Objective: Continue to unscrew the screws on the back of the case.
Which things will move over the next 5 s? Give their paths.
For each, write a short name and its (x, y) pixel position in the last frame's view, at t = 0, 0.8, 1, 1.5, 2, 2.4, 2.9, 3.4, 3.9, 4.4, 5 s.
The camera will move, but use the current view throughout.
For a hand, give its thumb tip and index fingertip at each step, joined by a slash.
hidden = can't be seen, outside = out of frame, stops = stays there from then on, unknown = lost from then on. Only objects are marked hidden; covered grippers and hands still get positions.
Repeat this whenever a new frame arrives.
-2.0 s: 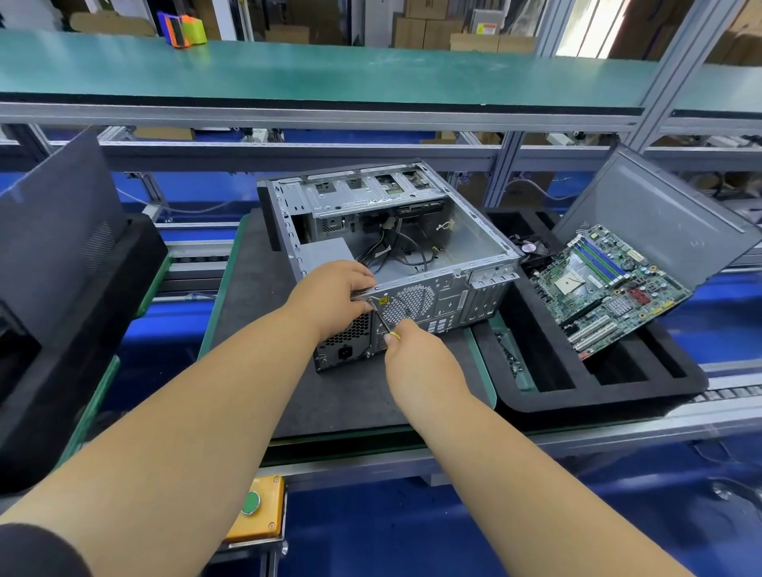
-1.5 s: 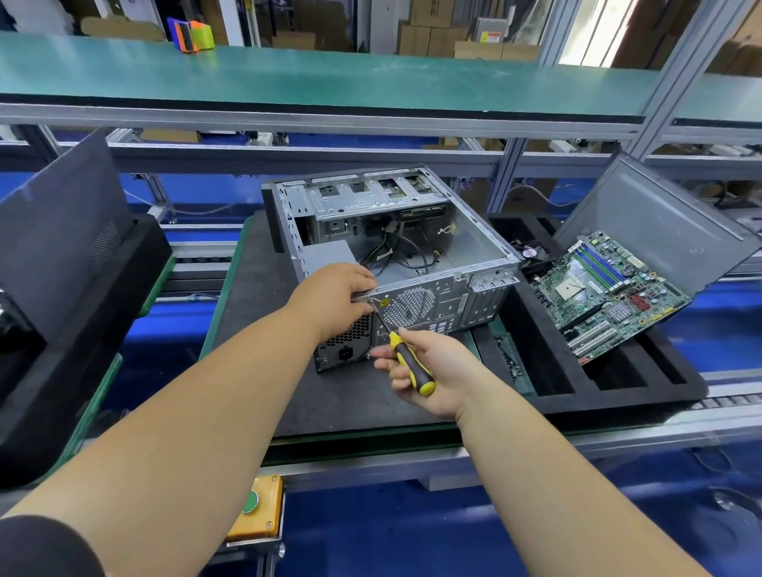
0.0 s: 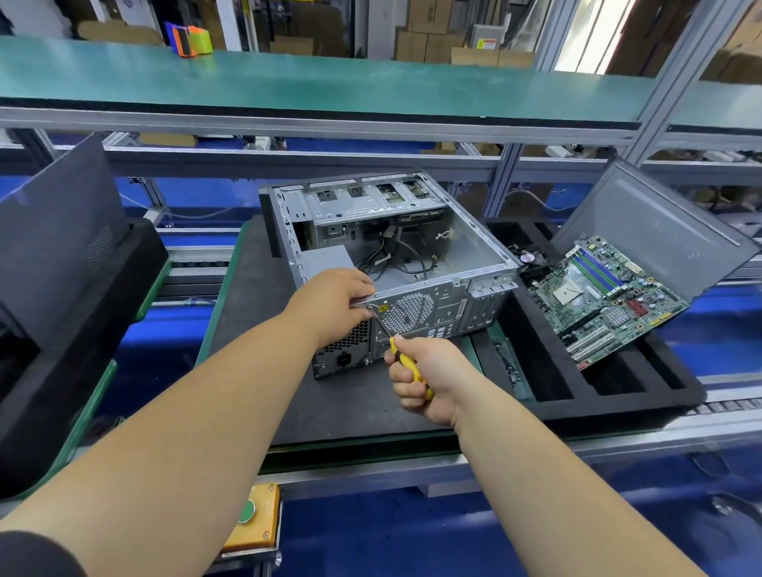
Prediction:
yellow and black screwdriver: (407, 362) (385, 335) (411, 368) (393, 347) (394, 344) (404, 371) (383, 329) (407, 365) (395, 341) (411, 362) (395, 346)
right hand: (394, 337)/(390, 360) (385, 334)/(390, 360) (395, 339)/(388, 363) (390, 344)/(397, 367) (381, 339)/(389, 365) (391, 339)/(388, 363) (396, 360)/(409, 334) (396, 341)/(389, 362) (391, 347)/(406, 341) (394, 337)/(396, 358) (387, 347)/(400, 350)

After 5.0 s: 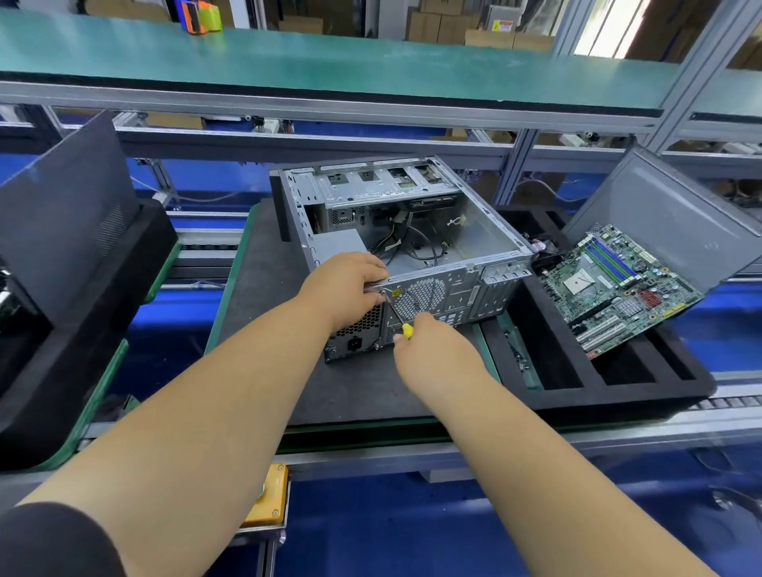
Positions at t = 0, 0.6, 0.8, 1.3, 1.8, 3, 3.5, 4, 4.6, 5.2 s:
yellow and black screwdriver: (407, 331) (414, 353) (409, 330) (428, 351) (410, 332) (414, 360) (418, 355) (412, 362) (417, 357) (417, 357)
left hand: (382, 294)/(386, 282) (382, 294)/(386, 279) (383, 293)/(387, 280) (382, 293)/(390, 275) (383, 294)/(387, 278) (391, 292)/(396, 300) (389, 296)/(397, 299) (382, 286)/(390, 293) stops
right hand: (399, 332)/(412, 336) (405, 328)/(406, 353) (407, 338)/(418, 338) (410, 323)/(404, 353) (409, 339)/(418, 340) (395, 328)/(402, 345) (407, 325)/(391, 347) (397, 328)/(399, 346) (406, 331)/(391, 346) (388, 339)/(407, 344)

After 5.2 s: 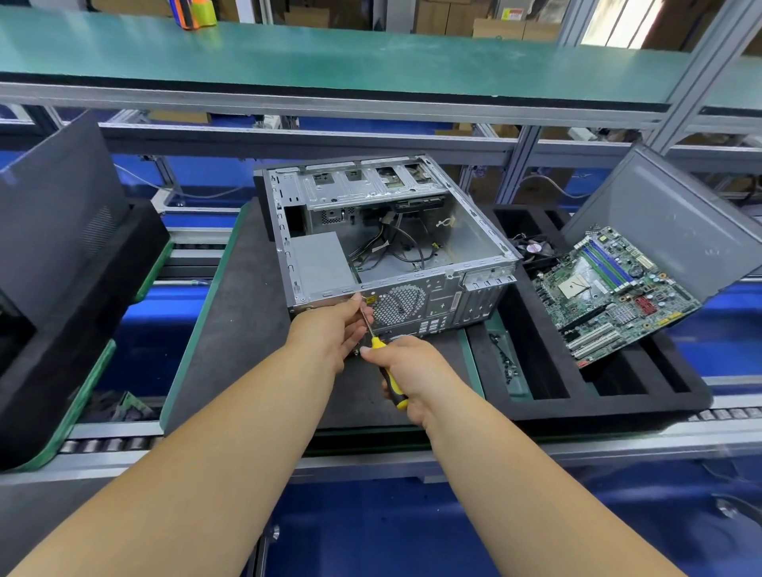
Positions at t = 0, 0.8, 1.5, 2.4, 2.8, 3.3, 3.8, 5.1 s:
yellow and black screwdriver: (387, 370) (382, 369) (387, 368) (405, 372) (479, 334) (548, 338) (541, 325) (371, 370)
left hand: (359, 293)/(363, 302) (357, 294)/(363, 299) (358, 297)/(365, 300) (359, 298)/(369, 303) (444, 327)/(453, 342) (470, 327)/(485, 342) (435, 307)/(453, 306) (327, 313)/(316, 290)
right hand: (358, 350)/(377, 356) (356, 339)/(363, 347) (372, 338)/(357, 359) (397, 357)/(399, 361) (451, 328)/(445, 325) (523, 339)/(523, 341) (521, 329)/(517, 326) (357, 358)/(352, 366)

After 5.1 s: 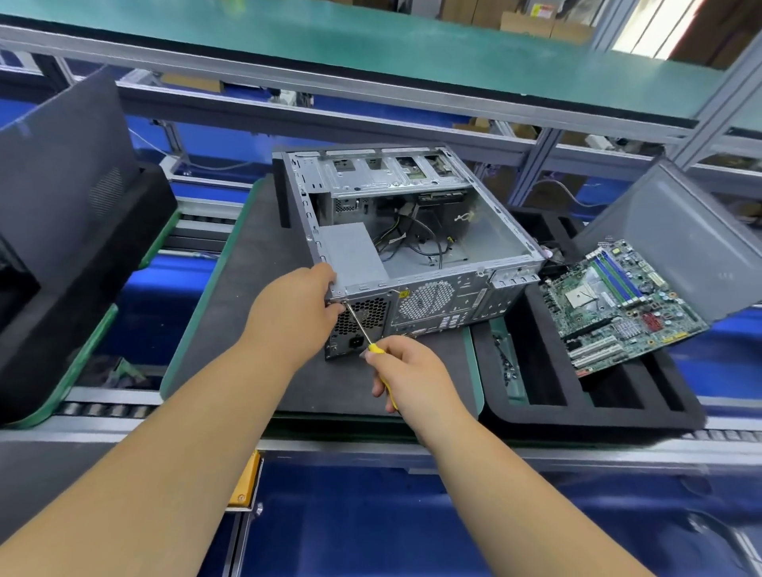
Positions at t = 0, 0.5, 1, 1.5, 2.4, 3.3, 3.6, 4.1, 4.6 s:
yellow and black screwdriver: (381, 363) (378, 376) (378, 379) (369, 378) (359, 331) (366, 371) (365, 351) (376, 377) (364, 348)
left hand: (340, 301)/(330, 276) (323, 321)/(330, 321) (351, 311)/(356, 312) (352, 313)/(356, 312) (361, 310)/(364, 321) (343, 301)/(348, 309) stops
right hand: (368, 349)/(362, 357) (363, 350)/(355, 354) (361, 348)/(350, 361) (364, 340)/(345, 369) (362, 366)/(367, 349) (367, 341)/(350, 379) (359, 344)/(367, 369) (371, 342)/(347, 370) (363, 346)/(374, 359)

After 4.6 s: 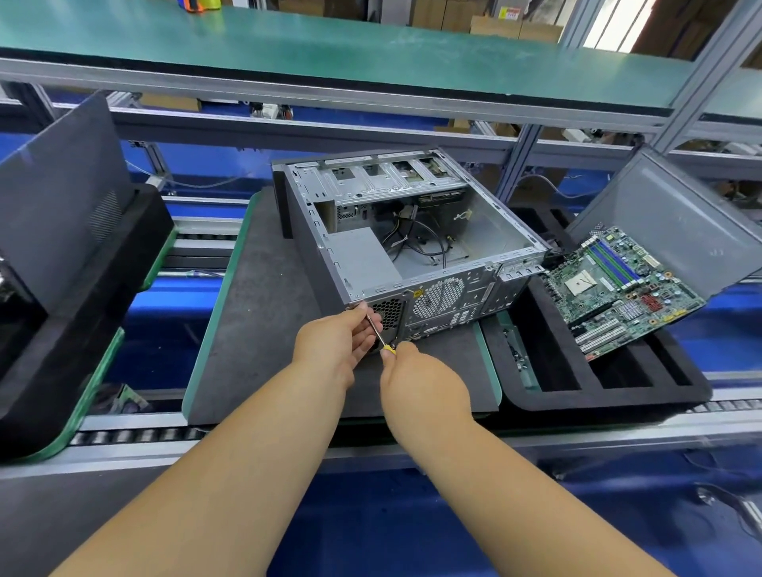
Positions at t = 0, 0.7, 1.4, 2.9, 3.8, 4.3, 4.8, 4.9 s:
yellow and black screwdriver: (388, 349) (398, 378) (402, 376) (390, 367) (400, 377) (378, 339) (400, 374) (399, 373)
right hand: (388, 346)/(398, 358) (390, 344)/(376, 373) (382, 340)/(380, 373) (387, 338)/(378, 375) (391, 340)/(382, 373) (384, 365)/(394, 353) (389, 341)/(377, 370) (392, 341)/(380, 373)

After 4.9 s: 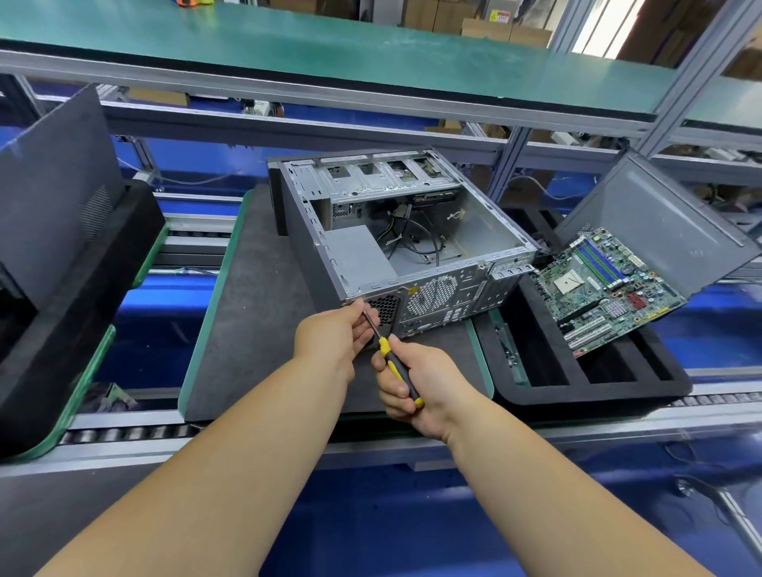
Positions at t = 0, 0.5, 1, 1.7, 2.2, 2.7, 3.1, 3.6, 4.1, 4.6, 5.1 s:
yellow and black screwdriver: (396, 368) (381, 346) (388, 372) (395, 371) (388, 377) (384, 380) (383, 377) (389, 377) stops
right hand: (390, 337)/(379, 368) (369, 346)/(381, 357) (382, 340)/(371, 376) (390, 344)/(365, 368) (376, 351)/(368, 371) (372, 347)/(362, 370) (374, 356)/(368, 367) (370, 357)/(373, 366) (373, 361)/(374, 363) (381, 361)/(366, 371) (374, 364)/(374, 367)

